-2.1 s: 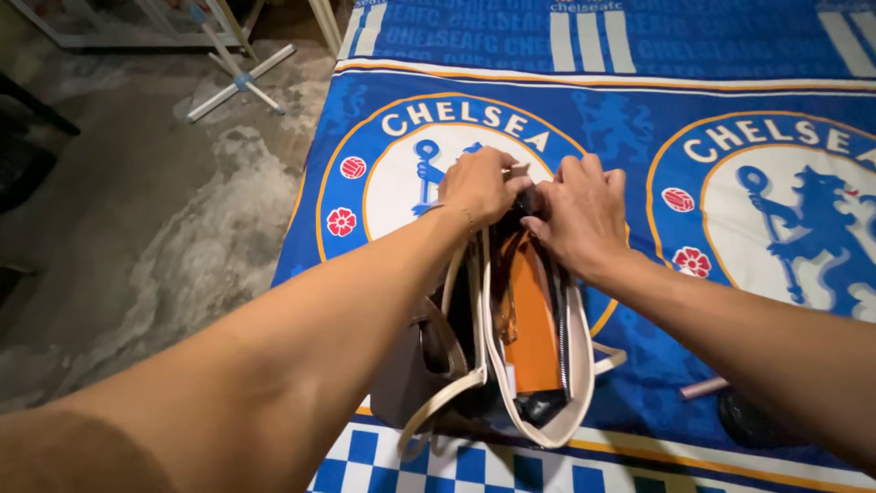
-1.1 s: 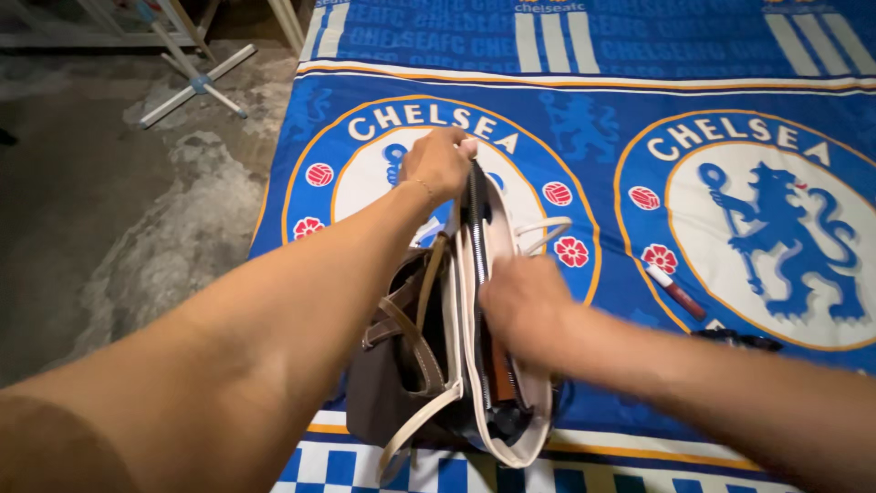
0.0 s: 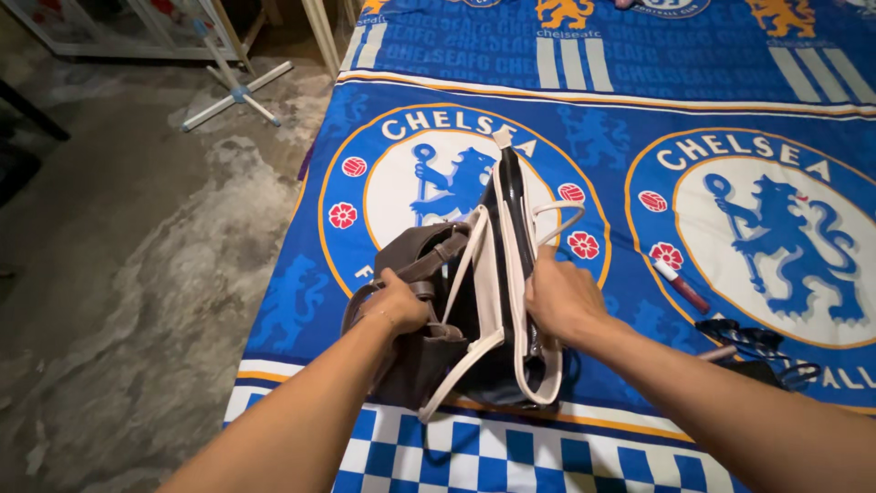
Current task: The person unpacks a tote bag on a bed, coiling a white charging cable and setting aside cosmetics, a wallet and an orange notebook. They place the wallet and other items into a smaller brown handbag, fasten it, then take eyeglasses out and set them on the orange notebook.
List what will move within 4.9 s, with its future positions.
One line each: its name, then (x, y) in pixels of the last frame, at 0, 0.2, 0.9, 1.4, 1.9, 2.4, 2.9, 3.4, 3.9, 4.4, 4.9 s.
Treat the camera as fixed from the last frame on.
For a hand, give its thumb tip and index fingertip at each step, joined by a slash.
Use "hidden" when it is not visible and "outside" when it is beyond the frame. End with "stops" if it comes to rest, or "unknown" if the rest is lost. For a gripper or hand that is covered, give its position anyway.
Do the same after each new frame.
black tote bag with cream trim: (506, 285) (520, 283) (585, 228) stops
small brown handbag: (418, 315) (418, 310) (484, 323) (479, 330) (477, 331) (467, 330) (454, 339) (461, 354) (473, 352) (489, 348) (482, 353)
left hand: (431, 308)/(381, 271) (438, 309)/(396, 268) (475, 324)/(461, 271) (443, 273)/(421, 257) (381, 202)/(371, 195) (366, 139)/(373, 137) (407, 152)/(364, 109) (488, 299)/(459, 305) (447, 341)/(455, 325) (467, 342)/(475, 335) (473, 338)/(483, 323)
right hand: (537, 280)/(554, 263) (557, 269)/(562, 258) (611, 202)/(620, 162) (490, 333)/(503, 293) (471, 326)/(489, 316) (473, 312)/(480, 321) (560, 301)/(542, 309) (526, 353)/(517, 366) (471, 346)/(475, 311) (478, 352)/(478, 319) (476, 355)/(473, 324)

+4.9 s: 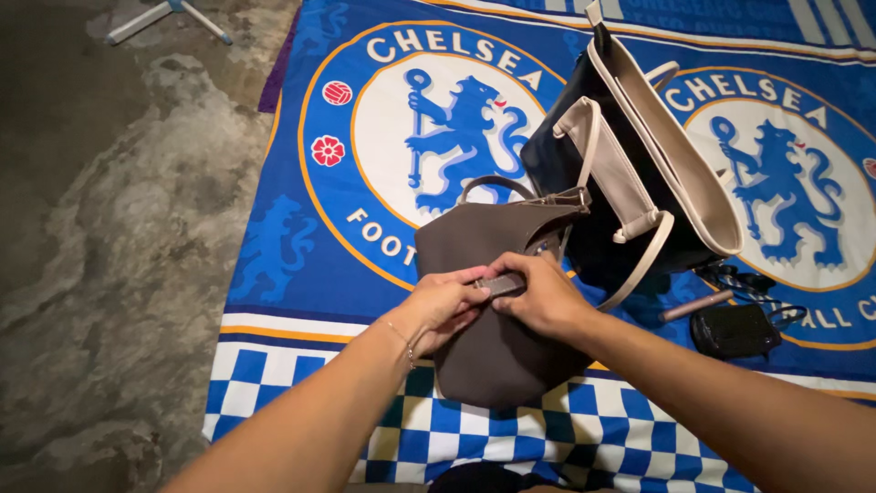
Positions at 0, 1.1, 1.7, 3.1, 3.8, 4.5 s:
small brown handbag: (500, 304) (520, 313) (521, 307) (516, 292) (507, 299) (508, 302)
left hand: (489, 289)/(496, 272) (516, 279)/(474, 239) (486, 272)/(462, 237) (481, 245)/(479, 200) (474, 263)/(473, 216) (468, 260)/(470, 214)
right hand: (495, 306)/(492, 274) (537, 222)/(529, 255) (581, 260)/(589, 271) (511, 237)/(512, 227) (492, 254)/(498, 246) (510, 301)/(504, 300)

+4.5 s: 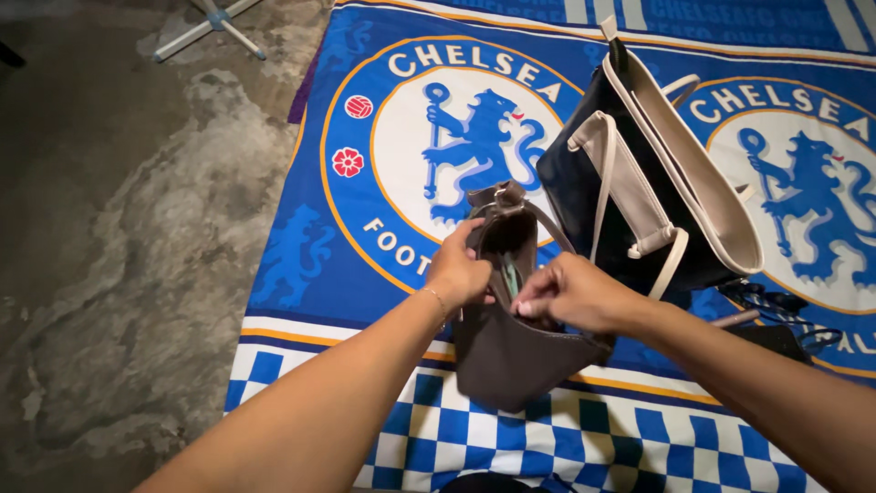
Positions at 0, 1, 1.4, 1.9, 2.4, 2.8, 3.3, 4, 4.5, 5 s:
small brown handbag: (517, 312) (519, 306) (518, 300) (520, 308) (543, 302) (544, 303) (538, 287) stops
black wallet: (769, 342) (769, 342) (769, 342) (769, 342) (769, 342) (769, 342) (761, 345) (753, 348) (779, 342) (807, 233)
left hand: (481, 270)/(485, 224) (486, 299)/(481, 257) (489, 303)/(505, 268) (451, 289)/(445, 259) (494, 294)/(520, 238) (554, 298)/(560, 234) outside (764, 372)/(742, 351) (752, 350)/(726, 327) (641, 203)/(634, 196)
right hand: (520, 311)/(515, 311) (554, 344)/(525, 353) (540, 313)/(535, 272) (577, 308)/(574, 276) (593, 297)/(580, 245) (575, 291)/(564, 256) (778, 279)/(762, 277) (765, 351)/(780, 341) (834, 334)/(809, 336) (862, 230)/(821, 231)

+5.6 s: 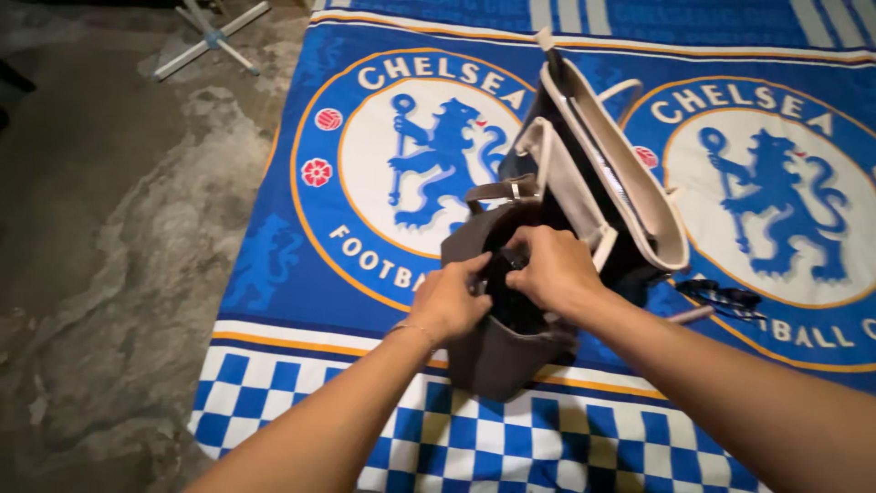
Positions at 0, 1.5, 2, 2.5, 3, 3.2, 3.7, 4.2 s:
small brown handbag: (504, 304) (503, 281) (503, 281) (503, 281) (506, 294) (494, 302) (497, 298) (520, 298)
dark sunglasses: (720, 296) (715, 293) (702, 299) (750, 265) (609, 247) (547, 285) hidden hidden
left hand: (486, 301)/(487, 253) (775, 291)/(780, 259) (686, 333)/(667, 307) (806, 281)/(804, 265) (505, 286)/(512, 262) (482, 298)/(486, 254) (468, 298)/(468, 251) (510, 243)/(502, 232)
right hand: (512, 279)/(516, 249) (725, 313)/(732, 296) (735, 338)/(736, 302) (747, 282)/(745, 276) (639, 257)/(627, 243) (545, 293)/(559, 289) (476, 276)/(483, 274) (533, 244)/(520, 258)

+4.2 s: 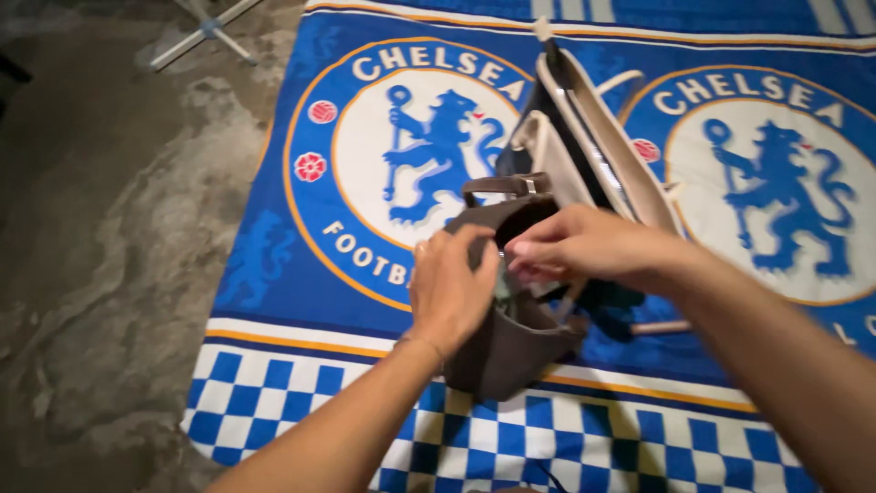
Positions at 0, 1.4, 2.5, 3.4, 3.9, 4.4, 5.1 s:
small brown handbag: (509, 301) (590, 300) (494, 305) (509, 275) (509, 275) (509, 275) (503, 293)
slim pink cosmetic tube: (661, 327) (681, 327) hidden hidden hidden hidden hidden
red lip gloss with white cap: (680, 236) (680, 236) (680, 236) (680, 236) (658, 235) (714, 246) (637, 203)
left hand: (496, 246)/(488, 234) (747, 284)/(767, 250) (479, 283)/(442, 256) (807, 221)/(767, 236) (706, 223)/(667, 242) (757, 230)/(701, 247) (511, 268)/(462, 237)
right hand: (521, 246)/(509, 260) (762, 356)/(733, 355) (481, 289)/(483, 294) (736, 252)/(726, 240) (692, 279)/(660, 257) (713, 267)/(708, 266) (632, 226)/(667, 149)

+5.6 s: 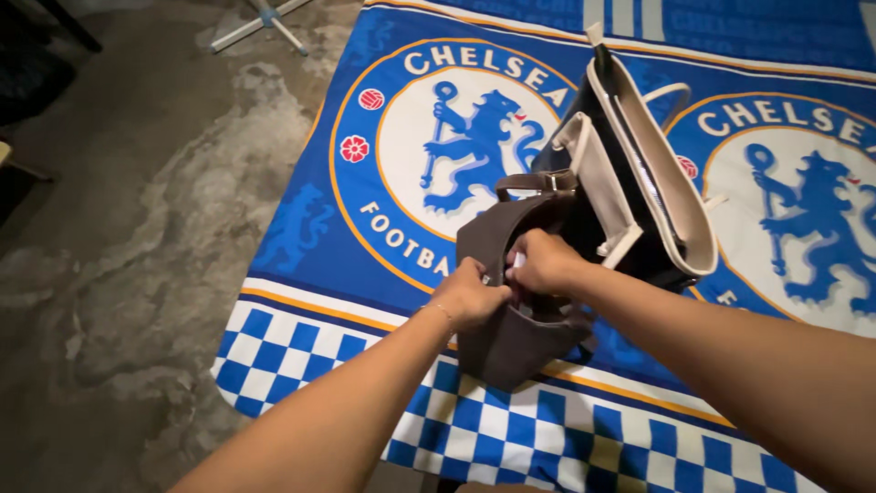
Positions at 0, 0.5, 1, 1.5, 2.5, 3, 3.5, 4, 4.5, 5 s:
left hand: (509, 293)/(478, 268) (509, 284)/(475, 243) (536, 197)/(532, 169) (524, 204)/(517, 173) (504, 372)/(497, 345) (500, 370)/(475, 334) (500, 351)/(494, 333) (521, 337)/(498, 313) (523, 341)/(510, 330) (522, 350)/(515, 333)
right hand: (512, 275)/(514, 262) (533, 307)/(535, 314) (535, 290)/(527, 282) (544, 325)/(530, 330) (525, 358)/(498, 345) (510, 368)/(501, 345) (511, 338)/(512, 336) (520, 335)/(517, 304) (535, 342)/(512, 343) (517, 346)/(520, 347)

